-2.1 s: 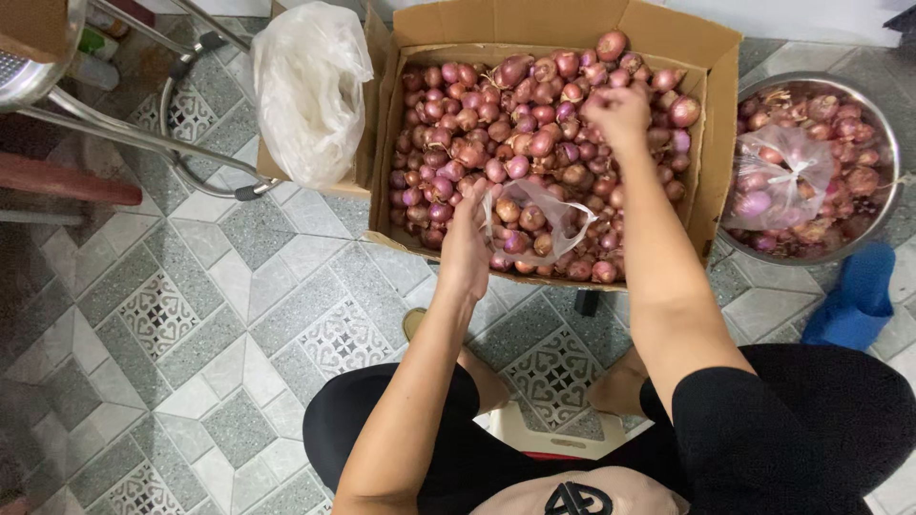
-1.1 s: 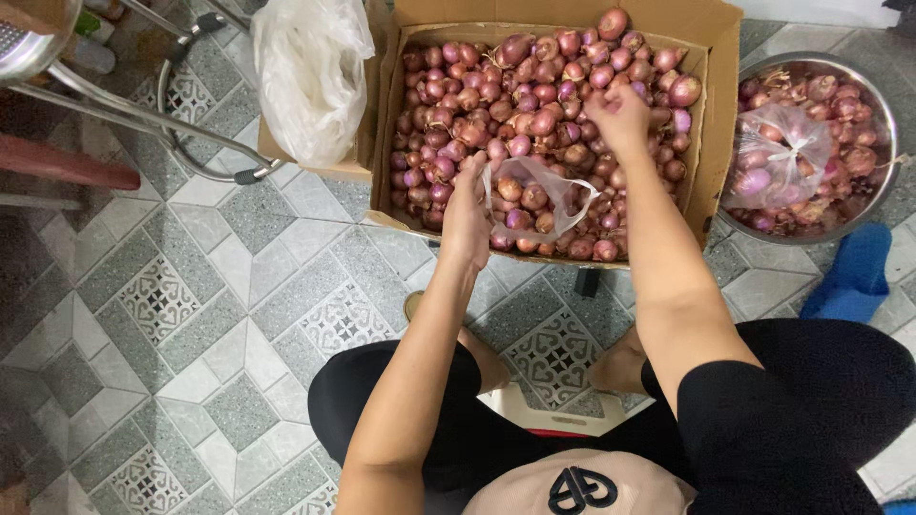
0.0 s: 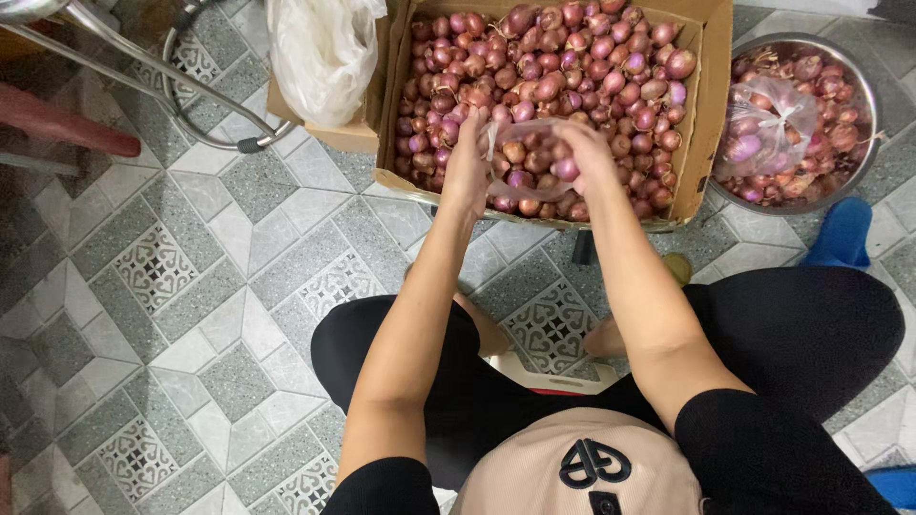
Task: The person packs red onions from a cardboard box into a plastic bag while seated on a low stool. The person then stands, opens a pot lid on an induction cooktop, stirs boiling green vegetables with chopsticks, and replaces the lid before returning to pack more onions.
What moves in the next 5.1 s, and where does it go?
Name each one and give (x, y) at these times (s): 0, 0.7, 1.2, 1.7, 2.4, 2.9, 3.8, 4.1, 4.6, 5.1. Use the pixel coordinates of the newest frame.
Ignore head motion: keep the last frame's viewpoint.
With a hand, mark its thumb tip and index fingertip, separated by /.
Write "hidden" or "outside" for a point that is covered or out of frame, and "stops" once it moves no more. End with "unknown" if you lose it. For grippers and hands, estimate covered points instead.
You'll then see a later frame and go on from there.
small clear plastic bag of onions: (530, 160) (526, 164) (525, 162) (526, 164) (532, 161) (531, 152) (541, 146) (543, 146) (539, 144) (535, 141)
right hand: (558, 125)/(553, 123) (541, 140)/(525, 130) (512, 180)/(523, 166) (540, 143)/(534, 138) (558, 71)/(555, 65) (541, 104)/(540, 81) (573, 49)/(574, 34) (569, 86)/(569, 64) (569, 20)/(569, 15) (545, 57)/(556, 36)

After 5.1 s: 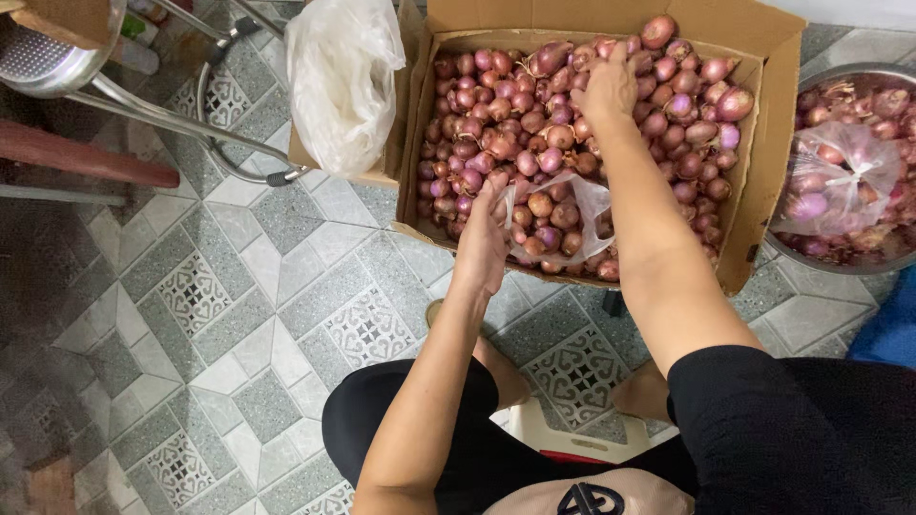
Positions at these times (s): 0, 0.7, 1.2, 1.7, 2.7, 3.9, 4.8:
small clear plastic bag of onions: (555, 219) (561, 218) (556, 215) (558, 222) (537, 238) (542, 239) (549, 236)
handful of red onions: hidden (614, 51) (618, 77) (623, 109) (571, 241) hidden hidden
left hand: (484, 186)/(506, 176) (485, 185)/(509, 173) (483, 186)/(508, 175) (479, 187)/(503, 176) (462, 194)/(476, 172) (461, 189)/(487, 174) (461, 187)/(489, 172)
right hand: (575, 98)/(588, 76) (598, 60)/(602, 44) (587, 59)/(587, 45) (595, 119)/(604, 80) (561, 207)/(561, 204) (557, 233)/(570, 205) (506, 232)/(509, 206)

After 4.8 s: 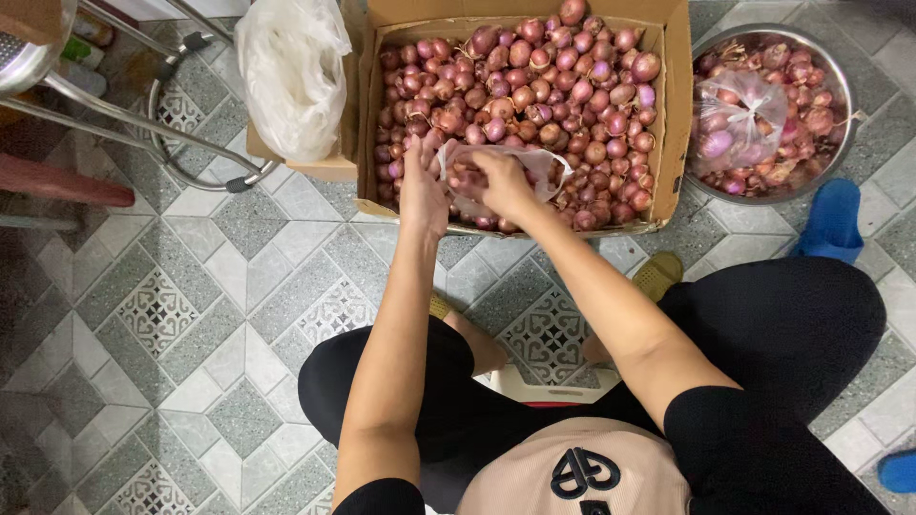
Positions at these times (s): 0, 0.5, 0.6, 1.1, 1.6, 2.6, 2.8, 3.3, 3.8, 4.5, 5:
handful of red onions: hidden hidden hidden hidden hidden hidden (603, 91) (589, 101) (576, 109) (558, 112) (546, 114)
right hand: (459, 184)/(459, 159) (581, 98)/(581, 94) (576, 120)/(579, 109) (565, 143)/(569, 107) (560, 101)/(565, 91) (551, 122)/(559, 111) (626, 70)/(602, 66) (559, 126)/(564, 104) (570, 80)/(571, 83) (546, 126)/(541, 84) (544, 130)/(549, 103)

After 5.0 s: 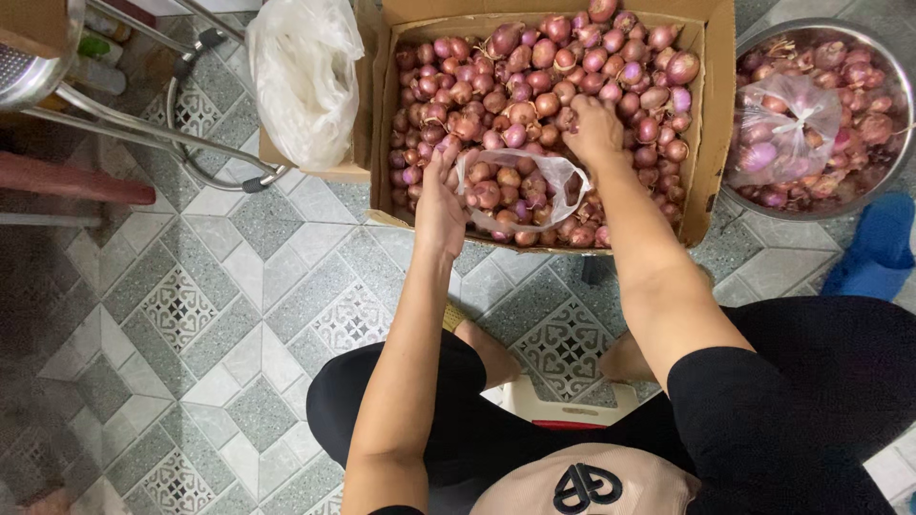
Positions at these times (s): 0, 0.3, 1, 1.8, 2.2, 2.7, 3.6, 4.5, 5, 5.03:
small clear plastic bag of onions: (520, 190) (520, 192) (505, 201) (510, 196) (506, 200) (506, 199) (515, 195) stops
handful of red onions: (570, 120) (597, 119) (504, 163) (522, 177) (533, 185) hidden hidden hidden hidden hidden
right hand: (567, 138)/(573, 109) (594, 101)/(603, 88) (500, 179)/(506, 150) (484, 212)/(498, 184) (522, 169)/(513, 159) (490, 184)/(492, 167) (555, 127)/(554, 124) (596, 160)/(614, 128) (691, 87)/(673, 90) (694, 81)/(678, 84)

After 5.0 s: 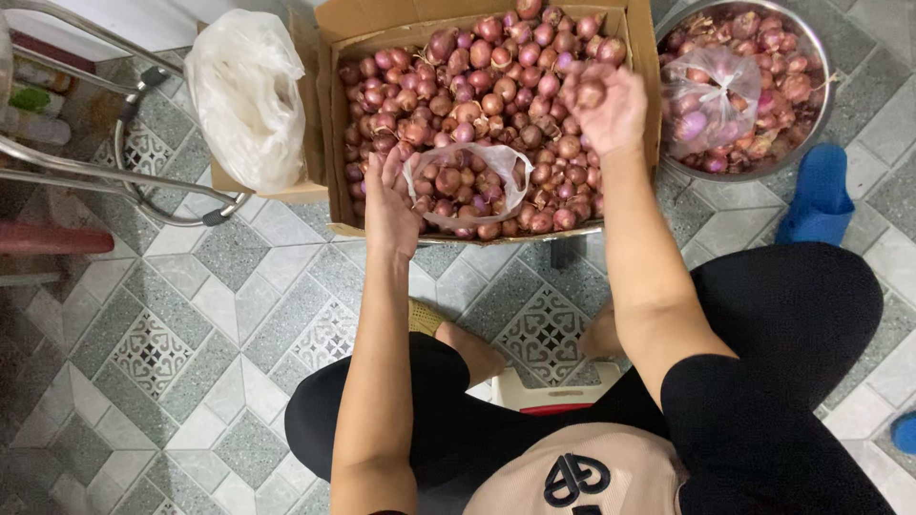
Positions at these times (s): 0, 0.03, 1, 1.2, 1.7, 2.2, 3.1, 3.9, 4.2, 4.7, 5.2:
handful of red onions: (590, 93) (595, 89) (577, 112) (574, 116) hidden hidden (504, 172) (504, 168) (475, 191) hidden hidden
right hand: (612, 67)/(597, 72) (614, 61)/(601, 67) (568, 162)/(565, 139) (550, 100)/(555, 90) (564, 58)/(568, 46) (568, 65)/(562, 49) (485, 141)/(476, 141) (487, 156)/(480, 147) (473, 195)/(472, 169) (452, 184)/(442, 171) (504, 95)/(499, 86)

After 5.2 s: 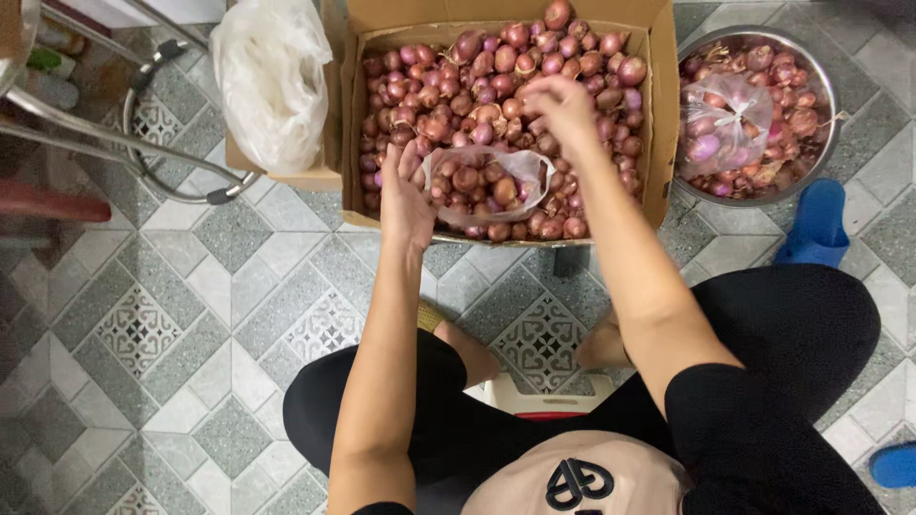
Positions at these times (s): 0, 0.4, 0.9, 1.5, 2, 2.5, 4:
right hand: (528, 100)/(524, 91) (602, 99)/(604, 84) (597, 110)/(606, 92) (647, 37)/(623, 41) (584, 78)/(581, 55) (644, 35)/(633, 35) (496, 164)/(497, 155)

